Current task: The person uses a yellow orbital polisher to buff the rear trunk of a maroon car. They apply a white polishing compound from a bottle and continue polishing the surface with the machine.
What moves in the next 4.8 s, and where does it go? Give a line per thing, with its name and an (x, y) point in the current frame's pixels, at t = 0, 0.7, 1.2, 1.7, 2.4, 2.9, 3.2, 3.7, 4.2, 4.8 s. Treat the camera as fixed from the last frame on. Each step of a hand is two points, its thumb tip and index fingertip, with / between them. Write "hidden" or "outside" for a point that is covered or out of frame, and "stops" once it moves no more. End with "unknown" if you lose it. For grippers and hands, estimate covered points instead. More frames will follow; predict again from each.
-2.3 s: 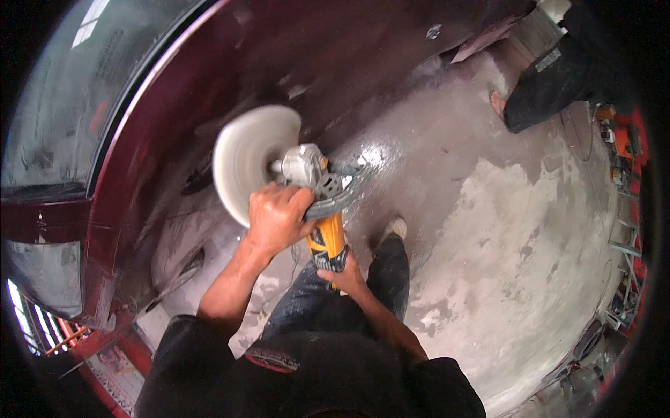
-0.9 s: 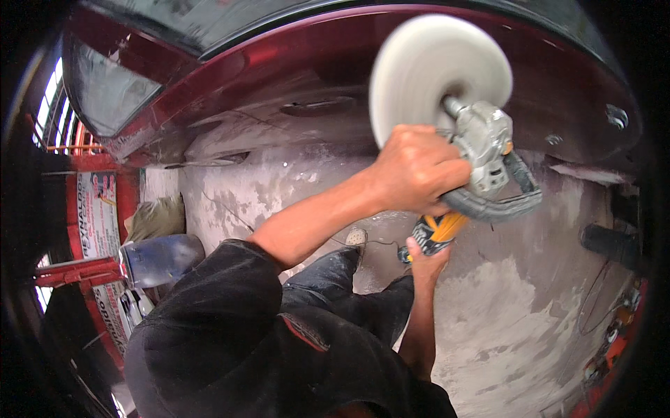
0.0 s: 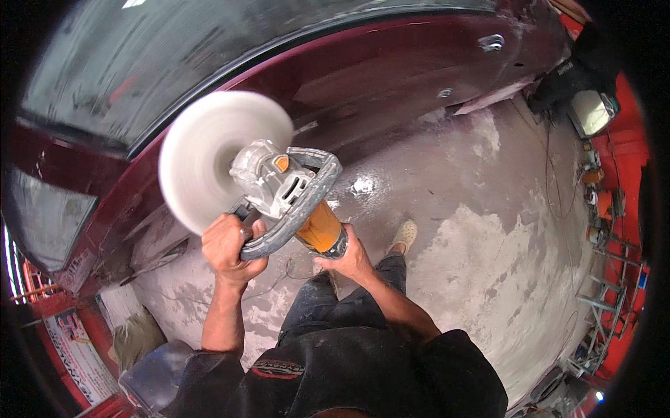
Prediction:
yellow polisher with white pad: (283, 195) (451, 119) (491, 109) (476, 106) (487, 98) (518, 84) (513, 92) (522, 82) (521, 84) (501, 108)
left hand: (260, 220)/(244, 240) (468, 113)/(466, 107) (511, 99)/(512, 93) (492, 93)/(493, 83) (500, 79)/(498, 71) (532, 64)/(532, 59) (525, 73)/(523, 67) (533, 60)/(531, 54) (532, 66)/(531, 62) (515, 93)/(515, 89)
right hand: (316, 260)/(335, 224) (427, 194)/(435, 180) (464, 156)/(464, 153) (446, 172)/(451, 162) (455, 160)/(459, 153) (493, 127)/(493, 126) (489, 141)/(488, 139) (498, 126)/(498, 125) (497, 131)/(496, 131) (479, 150)/(474, 149)

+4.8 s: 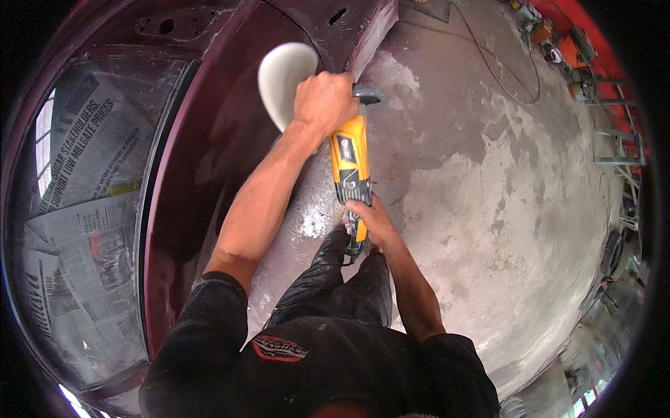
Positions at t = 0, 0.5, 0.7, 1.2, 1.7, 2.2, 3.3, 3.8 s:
yellow polisher with white pad: (345, 131) (322, 155) (287, 205) (317, 130) (294, 157) (272, 203) (345, 116) (334, 118)
left hand: (348, 98)/(347, 87) (313, 139)/(305, 127) (279, 210)/(268, 208) (299, 114)/(290, 108) (280, 173)/(270, 163) (265, 236)/(257, 234) (350, 90)/(350, 74) (335, 90)/(332, 77)
right hand: (348, 205)/(348, 197) (338, 236)/(342, 219) (321, 282)/(330, 250) (332, 228)/(345, 205) (333, 249)/(344, 216) (327, 274)/(334, 236) (342, 200)/(344, 190) (335, 211)/(338, 195)

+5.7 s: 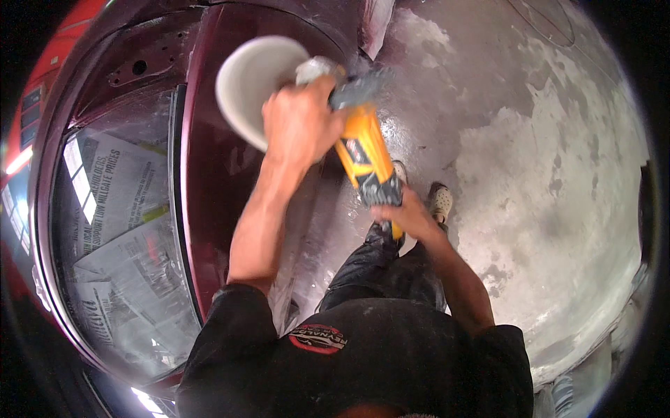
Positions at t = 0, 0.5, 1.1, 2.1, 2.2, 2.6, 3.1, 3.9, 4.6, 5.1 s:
yellow polisher with white pad: (348, 115) (357, 95) (341, 80) (367, 80) (362, 86) (311, 221) (323, 127) (286, 260) (345, 153) (283, 301)
left hand: (335, 106)/(325, 89) (355, 65)/(350, 48) (330, 49)/(325, 26) (360, 54)/(353, 41) (355, 58)/(350, 42) (305, 247)/(297, 246) (308, 163)/(303, 146) (285, 304)/(280, 311) (333, 165)/(320, 151) (278, 337)/(273, 341)
right hand: (372, 212)/(376, 189) (378, 180)/(379, 172) (362, 180)/(364, 162) (385, 168)/(385, 160) (386, 171)/(386, 161) (368, 279)/(377, 239) (373, 219)/(387, 182) (361, 272)/(355, 236) (384, 202)/(386, 191) (339, 317)/(340, 289)

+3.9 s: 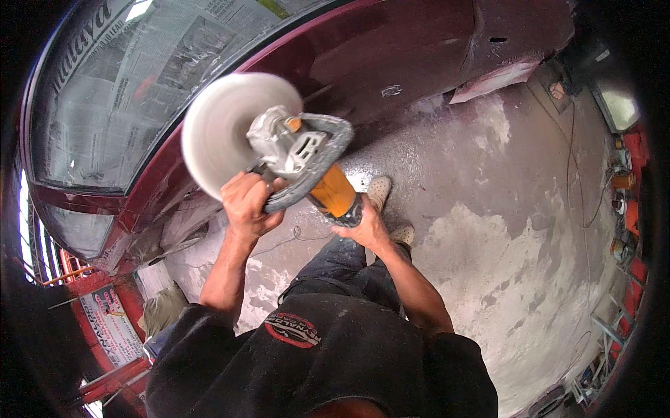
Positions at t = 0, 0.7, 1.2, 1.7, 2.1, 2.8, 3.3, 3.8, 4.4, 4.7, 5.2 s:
yellow polisher with white pad: (300, 159) (421, 128) (246, 198) (259, 184) (389, 103) (443, 85) (251, 191) (265, 191) (277, 198) (234, 240) (175, 285)
left hand: (283, 188)/(276, 188) (426, 122)/(427, 106) (218, 226)/(212, 226) (226, 211)/(213, 219) (374, 113)/(372, 105) (439, 85)/(437, 72) (228, 227)/(216, 229) (235, 225)/(230, 222) (250, 214)/(245, 206) (209, 271)/(198, 269) (161, 308)/(156, 308)
right hand: (337, 227)/(354, 195) (397, 190)/(404, 184) (273, 257)/(295, 232) (287, 248)/(310, 221) (376, 196)/(401, 176) (410, 165)/(426, 152) (286, 248)/(305, 217) (280, 258)/(304, 232) (283, 241)/(300, 227) (260, 273)/(273, 260) (211, 313)/(219, 295)

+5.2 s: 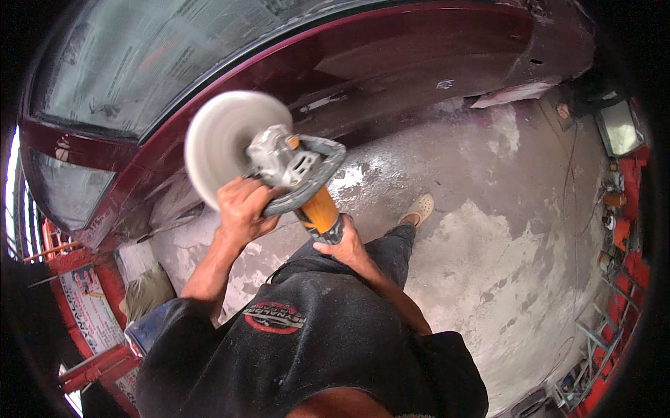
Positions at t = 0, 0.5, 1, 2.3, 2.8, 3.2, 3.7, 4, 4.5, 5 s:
yellow polisher with white pad: (293, 176) (325, 145) (475, 83) (231, 169) (351, 102) (442, 70) (494, 57) (506, 53) (508, 52) (514, 52)
left hand: (279, 201)/(274, 196) (292, 171)/(286, 163) (480, 63)/(475, 54) (187, 198)/(174, 203) (291, 118)/(269, 121) (396, 55)/(378, 60) (468, 33)/(454, 31) (483, 26)/(473, 20) (488, 27)/(481, 20) (494, 27)/(487, 21)
right hand: (317, 245)/(335, 216) (332, 229)/(361, 206) (434, 167)/(453, 160) (290, 264)/(323, 224) (408, 236)/(450, 194) (472, 203)/(505, 174) (506, 177)/(529, 165) (512, 165)/(533, 160) (513, 163)/(531, 159) (519, 157)/(536, 154)

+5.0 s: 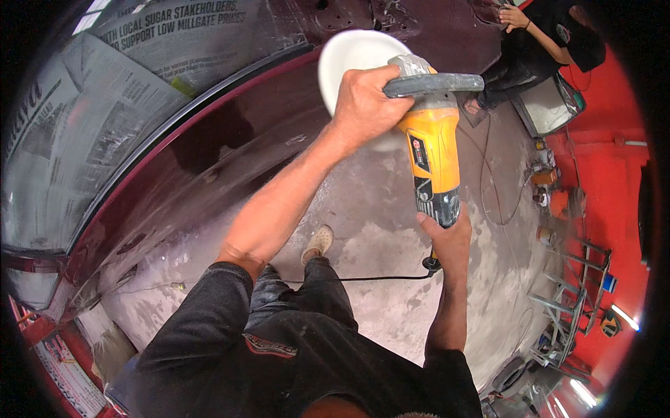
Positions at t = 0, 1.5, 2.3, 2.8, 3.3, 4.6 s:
yellow polisher with white pad: (424, 115) (398, 119) (236, 23) outside (493, 38) hidden
left hand: (403, 95)/(394, 88) (371, 116)/(360, 108) (118, 66)/(85, 70) outside (490, 17)/(484, 10) unknown
right hand: (419, 218)/(441, 206) (415, 228)/(437, 207) (443, 202)/(437, 108) (494, 165)/(492, 96) (526, 158)/(532, 129) unknown

